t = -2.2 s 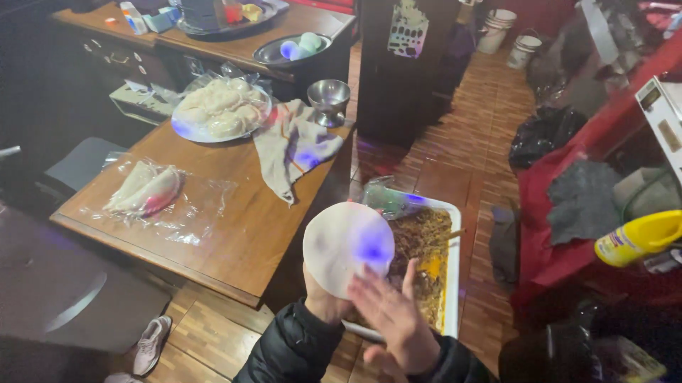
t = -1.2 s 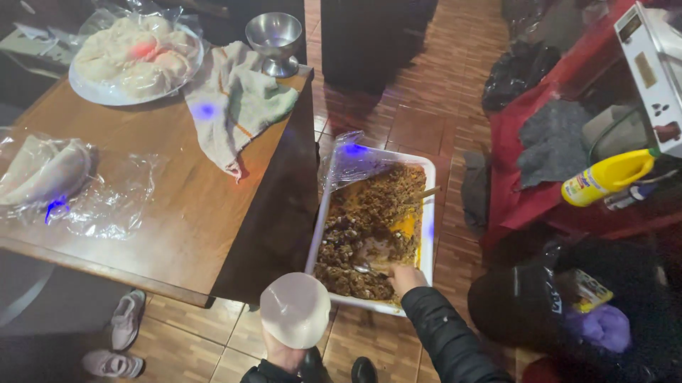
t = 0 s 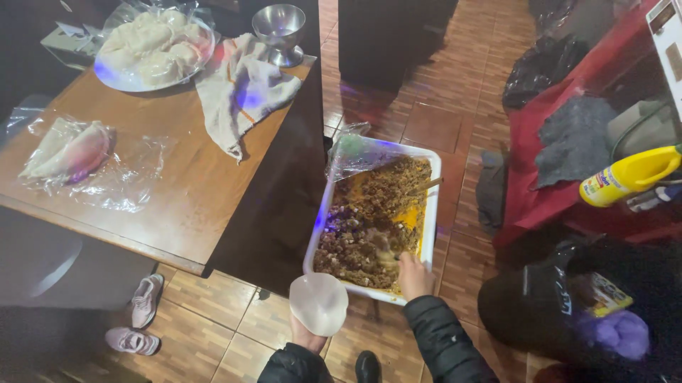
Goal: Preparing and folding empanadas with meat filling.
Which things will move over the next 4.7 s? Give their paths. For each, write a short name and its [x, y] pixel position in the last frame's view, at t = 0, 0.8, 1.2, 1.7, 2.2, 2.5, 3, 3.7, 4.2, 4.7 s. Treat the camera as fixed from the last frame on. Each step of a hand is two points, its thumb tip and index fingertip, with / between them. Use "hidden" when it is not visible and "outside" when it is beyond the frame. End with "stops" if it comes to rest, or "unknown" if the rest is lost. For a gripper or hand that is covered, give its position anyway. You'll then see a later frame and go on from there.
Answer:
white empanada dough wrapper: [319, 303] [303, 288] [348, 245] [357, 239] [311, 271] [307, 276] [330, 255] [353, 244] [351, 240] [327, 246]
metal spoon with black handle: [392, 261] [375, 272] [377, 253] [372, 264] [388, 257] [370, 261] [387, 255] [373, 274] [372, 256] [391, 251]
left hand: [296, 293]/[316, 282] [281, 280]/[301, 269] [327, 232]/[344, 224] [330, 221]/[353, 218] [287, 260]/[301, 252] [282, 265]/[296, 258] [307, 240]/[324, 234] [325, 223]/[352, 219] [317, 221]/[349, 219] [297, 230]/[319, 227]
right hand: [398, 262]/[399, 260] [375, 267]/[374, 269] [387, 266]/[389, 259] [387, 277]/[386, 267] [399, 262]/[401, 258] [372, 266]/[371, 265] [397, 267]/[394, 267] [388, 297]/[385, 284] [386, 281]/[381, 269] [406, 268]/[402, 259]

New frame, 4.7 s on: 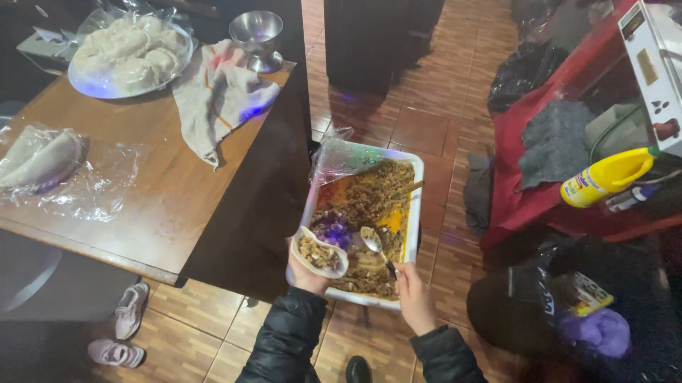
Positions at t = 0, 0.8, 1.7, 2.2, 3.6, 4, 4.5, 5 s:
white empanada dough wrapper: [319, 253] [283, 280] [336, 254] [339, 255] [331, 251] stops
metal spoon with black handle: [384, 256] [356, 280] [364, 285] [348, 275] [364, 279] [365, 282] [351, 275] [357, 269]
left hand: [289, 237]/[311, 234] [249, 269]/[273, 262] [303, 238]/[334, 230] [302, 238]/[338, 231] [296, 235]/[327, 225] stops
right hand: [399, 274]/[395, 264] [358, 274]/[357, 275] [372, 304]/[370, 291] [366, 288]/[362, 276] [377, 299]/[373, 292] [390, 292]/[383, 288] [370, 291]/[362, 288] [371, 291]/[370, 282]

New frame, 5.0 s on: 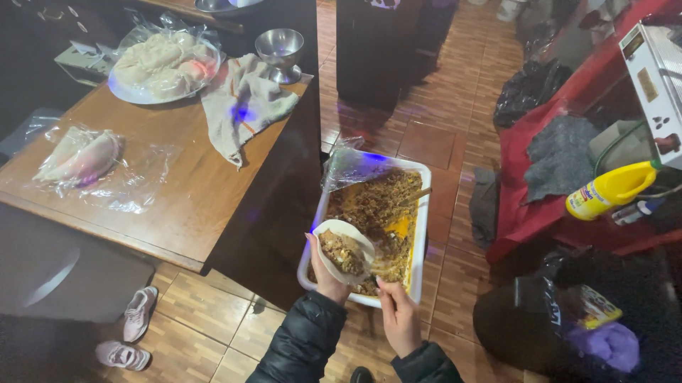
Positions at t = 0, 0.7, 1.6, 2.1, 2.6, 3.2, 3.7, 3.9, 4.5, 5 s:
white empanada dough wrapper: [343, 251] [340, 253] [342, 251] [342, 248] [345, 254] [347, 255] [351, 253] [351, 254] [357, 257] [374, 266]
left hand: [306, 238]/[339, 227] [301, 234]/[336, 235] [307, 233]/[341, 237] [305, 232]/[341, 235] [298, 229]/[336, 236] [303, 230]/[345, 238] [306, 236]/[351, 239] [309, 237]/[351, 243] [321, 239]/[367, 239] [361, 247]/[368, 239]
right hand: [383, 294]/[381, 286] [373, 279]/[380, 259] [373, 272]/[376, 257] [372, 271]/[374, 257] [375, 273]/[376, 265] [371, 266]/[378, 265] [369, 266]/[374, 258] [368, 266]/[371, 262] [371, 261]/[377, 260] [385, 256]/[386, 254]

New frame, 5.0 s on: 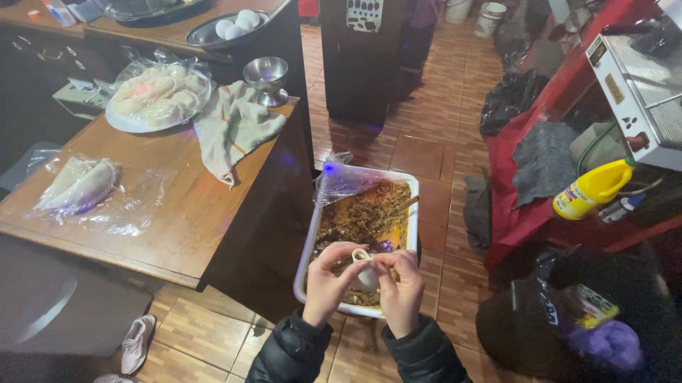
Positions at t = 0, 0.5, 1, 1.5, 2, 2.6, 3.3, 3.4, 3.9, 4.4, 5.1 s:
white empanada dough wrapper: [364, 271] [371, 272] [374, 272] [379, 273] [382, 273] [384, 280] [379, 283] [379, 283] [375, 255] [380, 268] [382, 269]
left hand: [350, 253]/[358, 246] [367, 263]/[366, 258] [361, 261]/[362, 255] [371, 259]/[370, 251] [396, 296]/[393, 273] [394, 307]/[377, 285] [386, 307]/[385, 283] [386, 309]/[385, 285] [383, 268]/[378, 237] [355, 250]/[357, 247] [365, 259]/[367, 253]
right hand: [376, 262]/[376, 259] [378, 263]/[381, 261] [384, 261]/[388, 260] [385, 262]/[390, 261] [385, 264]/[389, 249] [381, 259]/[381, 254] [391, 255]/[388, 250] [382, 256]/[391, 256] [385, 285]/[390, 241] [386, 283]/[388, 255] [385, 279]/[384, 251]

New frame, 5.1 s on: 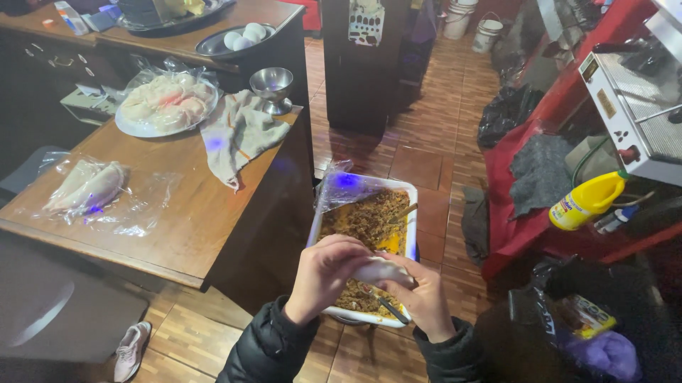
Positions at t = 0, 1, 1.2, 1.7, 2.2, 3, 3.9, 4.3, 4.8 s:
white empanada dough wrapper: [380, 271] [395, 255] [399, 256] [392, 255] [383, 257] [377, 266] [377, 263] [416, 243] [396, 250]
left hand: [364, 261]/[366, 254] [378, 246]/[379, 236] [382, 252]/[382, 240] [375, 249]/[377, 242] [371, 245]/[373, 240] [370, 250]/[373, 238] [374, 255]/[373, 226] [385, 277]/[391, 284] [377, 269]/[391, 255]
right hand: [383, 281]/[382, 254] [395, 268]/[391, 240] [385, 267]/[385, 252] [379, 270]/[381, 252] [374, 271]/[375, 255] [373, 277]/[382, 256] [373, 279]/[377, 252] [419, 247]/[417, 234] [406, 264]/[411, 244]

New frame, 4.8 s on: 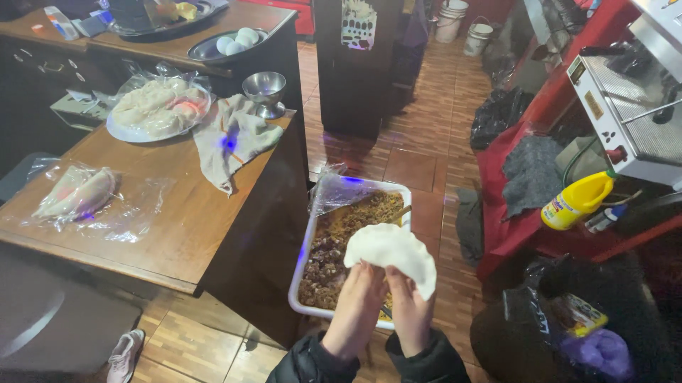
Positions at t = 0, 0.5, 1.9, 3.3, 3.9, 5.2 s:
white empanada dough wrapper: [393, 253] [348, 249] [344, 252] [352, 259] [357, 263] [357, 270]
left hand: [374, 272]/[388, 259] [346, 259]/[346, 248] [357, 270]/[341, 240] [364, 281]/[350, 245] [367, 288]/[355, 249] [369, 295]/[358, 253]
right hand: [403, 268]/[408, 247] [376, 289]/[368, 286] [379, 291]/[369, 281] [390, 292]/[378, 286] [392, 297]/[397, 303] [387, 304]/[395, 305]

